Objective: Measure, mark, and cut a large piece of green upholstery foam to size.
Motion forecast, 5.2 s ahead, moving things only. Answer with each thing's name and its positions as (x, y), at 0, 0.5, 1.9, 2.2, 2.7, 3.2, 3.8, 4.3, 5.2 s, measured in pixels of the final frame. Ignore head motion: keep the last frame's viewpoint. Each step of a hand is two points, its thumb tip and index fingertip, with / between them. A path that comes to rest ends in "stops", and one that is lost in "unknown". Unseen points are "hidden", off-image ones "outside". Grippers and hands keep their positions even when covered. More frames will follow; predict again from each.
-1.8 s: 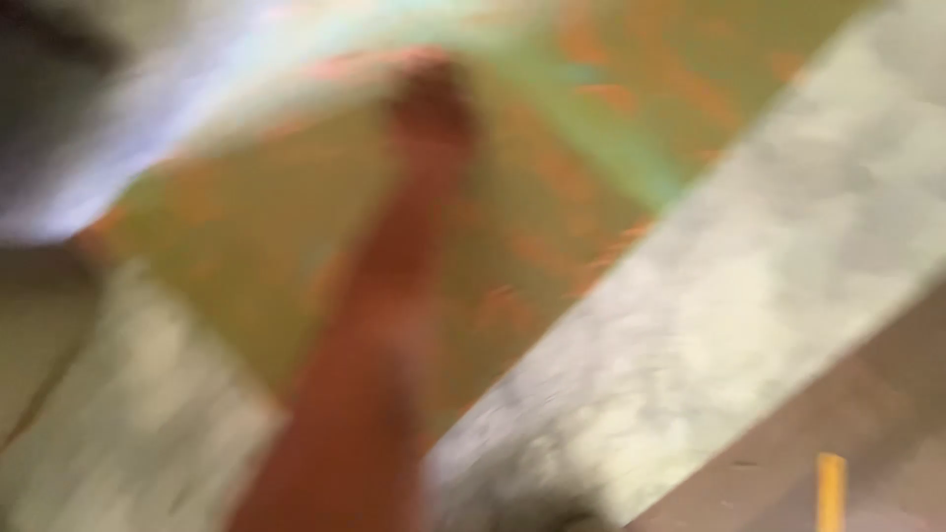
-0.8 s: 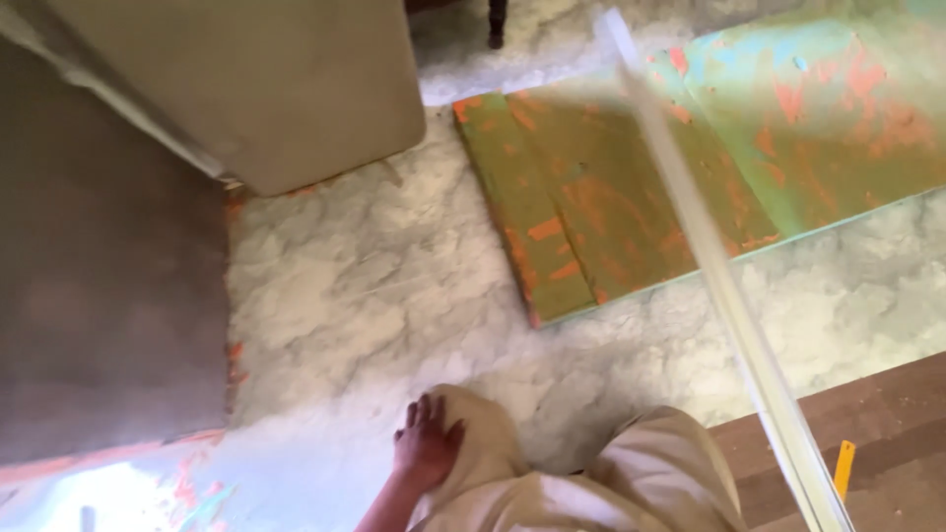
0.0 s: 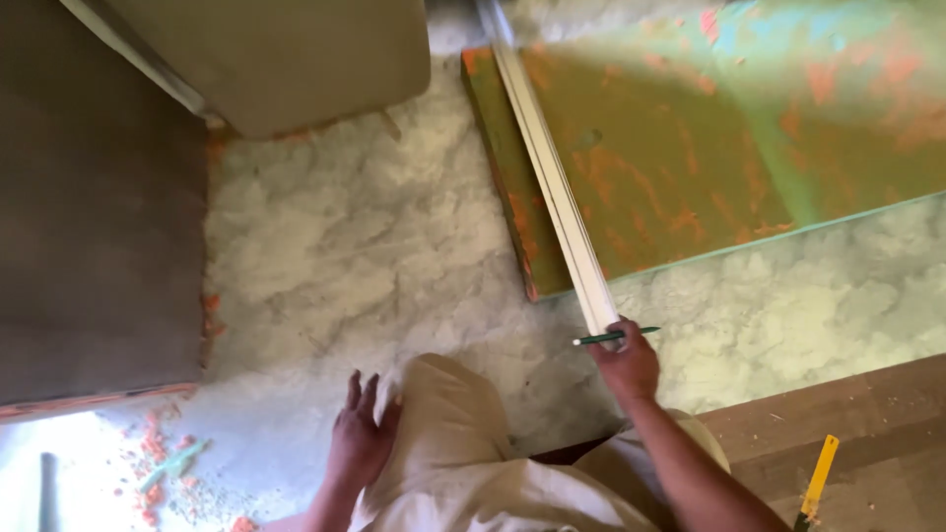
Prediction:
long white metal straightedge: (557, 192) (570, 235) (558, 221) (556, 220) (557, 224) (562, 237) (548, 231) (513, 129) (511, 145)
green pen: (613, 335) (617, 346) (604, 343) (605, 342) (606, 343) (603, 339) (648, 299) (522, 64) (497, 113)
left hand: (397, 403)/(374, 375) (489, 265)/(471, 240) (555, 213)/(532, 183) (553, 211)/(531, 183) (552, 213)/(529, 183) (552, 213)/(545, 182) (538, 219)/(532, 173) (538, 191)/(533, 174) (520, 195)/(530, 181)
right hand: (588, 345)/(613, 332) (598, 359)/(614, 341) (580, 349)/(602, 335) (581, 349)/(603, 334) (583, 350)/(604, 336) (580, 346)/(601, 333) (635, 290)/(637, 289) (507, 68)/(517, 71) (491, 115)/(497, 107)

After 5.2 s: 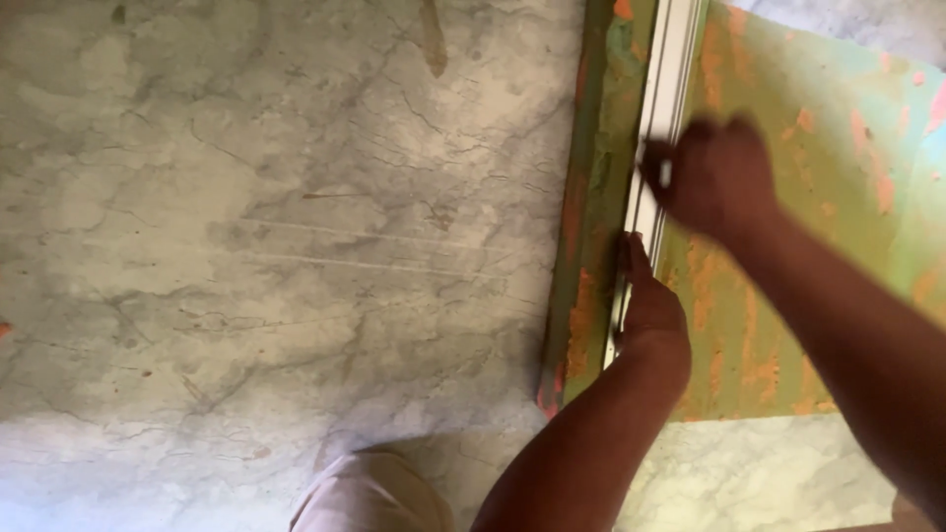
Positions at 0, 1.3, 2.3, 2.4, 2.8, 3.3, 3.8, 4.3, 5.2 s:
long white metal straightedge: (645, 222) (634, 222) (618, 205) (618, 206) (586, 370) (601, 347) (590, 352) (621, 211) (624, 340)
green pen: (659, 160) (803, 344) (604, 233) (584, 275) (590, 455) (587, 453) (584, 451) (599, 228) (638, 491)
left hand: (625, 320)/(641, 292) (640, 312)/(633, 282) (646, 326)/(615, 264) (643, 330)/(609, 266) (614, 305)/(610, 265) (619, 299)/(609, 271) (619, 300)/(611, 274) (631, 308)/(611, 265) (628, 332)/(620, 263)
right hand: (651, 161)/(660, 143) (763, 343)/(764, 333) (571, 267)/(592, 245) (559, 318)/(570, 306) (577, 471)/(587, 443) (561, 367)/(571, 360) (567, 469)/(575, 442) (537, 356)/(550, 350) (580, 497)/(629, 485)

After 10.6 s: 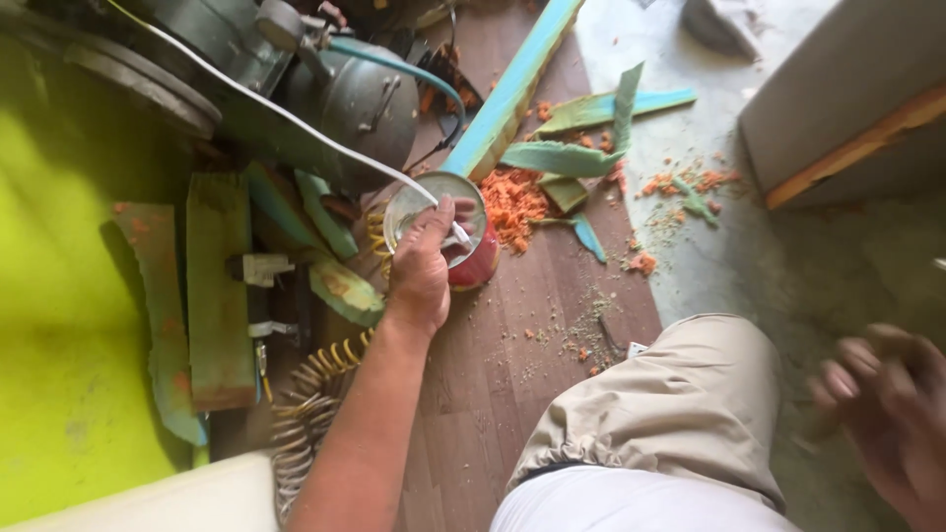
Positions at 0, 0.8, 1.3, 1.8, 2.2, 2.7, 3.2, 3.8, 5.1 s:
black smartphone: hidden (604, 109) (615, 121) (616, 122) (597, 134) (425, 202) (420, 205) hidden hidden
white charging cable: (318, 136) (279, 106) (298, 93) (294, 100) (277, 105) (240, 136) (246, 133) hidden hidden
left hand: (435, 206)/(463, 212) (454, 139)/(460, 128) (469, 136)/(479, 126) (477, 141)/(482, 131) (477, 147)/(484, 139) (377, 184)/(380, 186) (369, 196)/(372, 205) (574, 270)/(574, 244) outside
right hand: (898, 368)/(889, 348) (680, 110)/(635, 124) (688, 126)/(644, 129) (682, 135)/(641, 131) (653, 154)/(620, 148) (687, 281)/(666, 282) (816, 369)/(778, 364) outside outside

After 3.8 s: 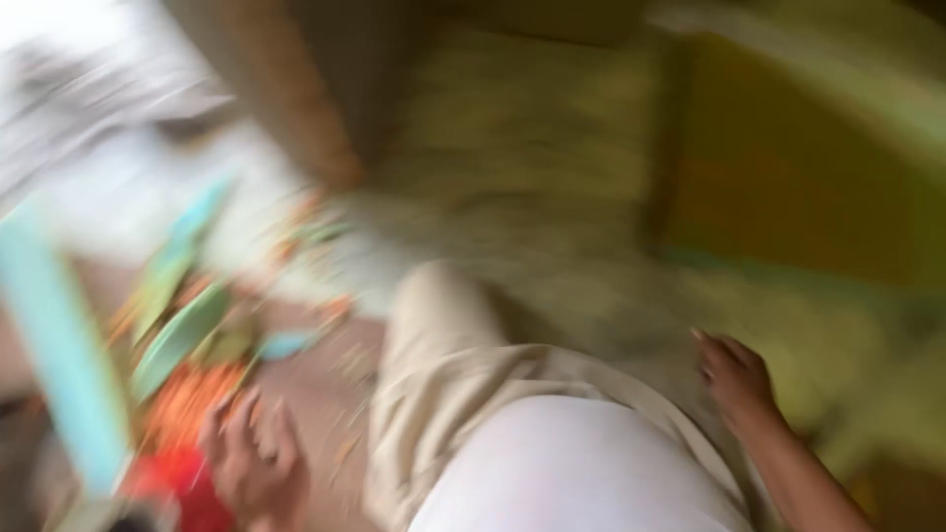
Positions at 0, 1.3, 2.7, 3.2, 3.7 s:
yellow and black hacksaw blade: hidden outside (740, 147) (706, 107) (698, 113)
left hand: (282, 404)/(256, 392) (573, 412)/(575, 393) (678, 132)/(663, 119) (686, 125)/(673, 107) (680, 129)/(671, 112)
right hand: (708, 337)/(709, 355) outside (733, 185)/(741, 184) (704, 123)/(712, 112) (696, 124)/(706, 107)

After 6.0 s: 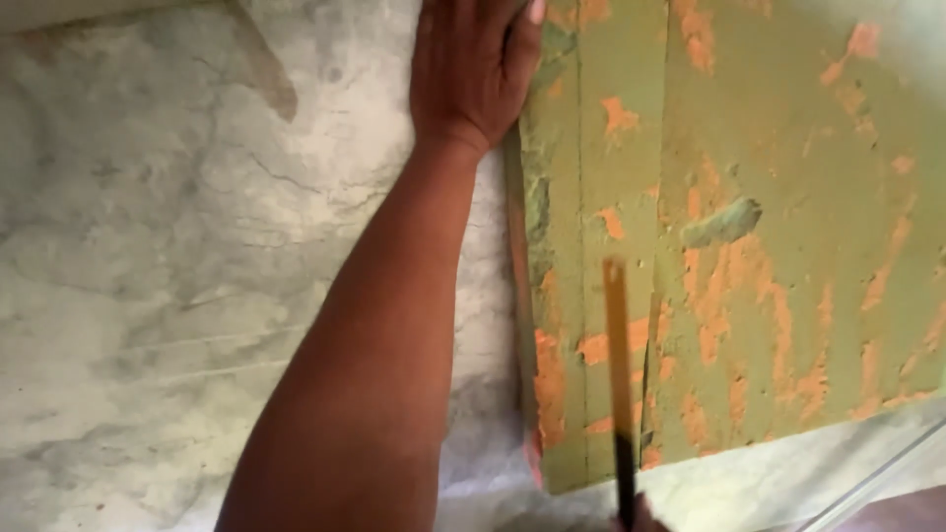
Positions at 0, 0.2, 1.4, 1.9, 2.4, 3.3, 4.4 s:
yellow and black hacksaw blade: (621, 399) (641, 190) hidden (582, 153) (595, 384) outside (563, 229)
right hand: (607, 459)/(632, 420) (617, 342)/(656, 295) outside (577, 267)/(601, 206) (603, 443)/(624, 398) (559, 33)/outside (573, 346)/(588, 290)

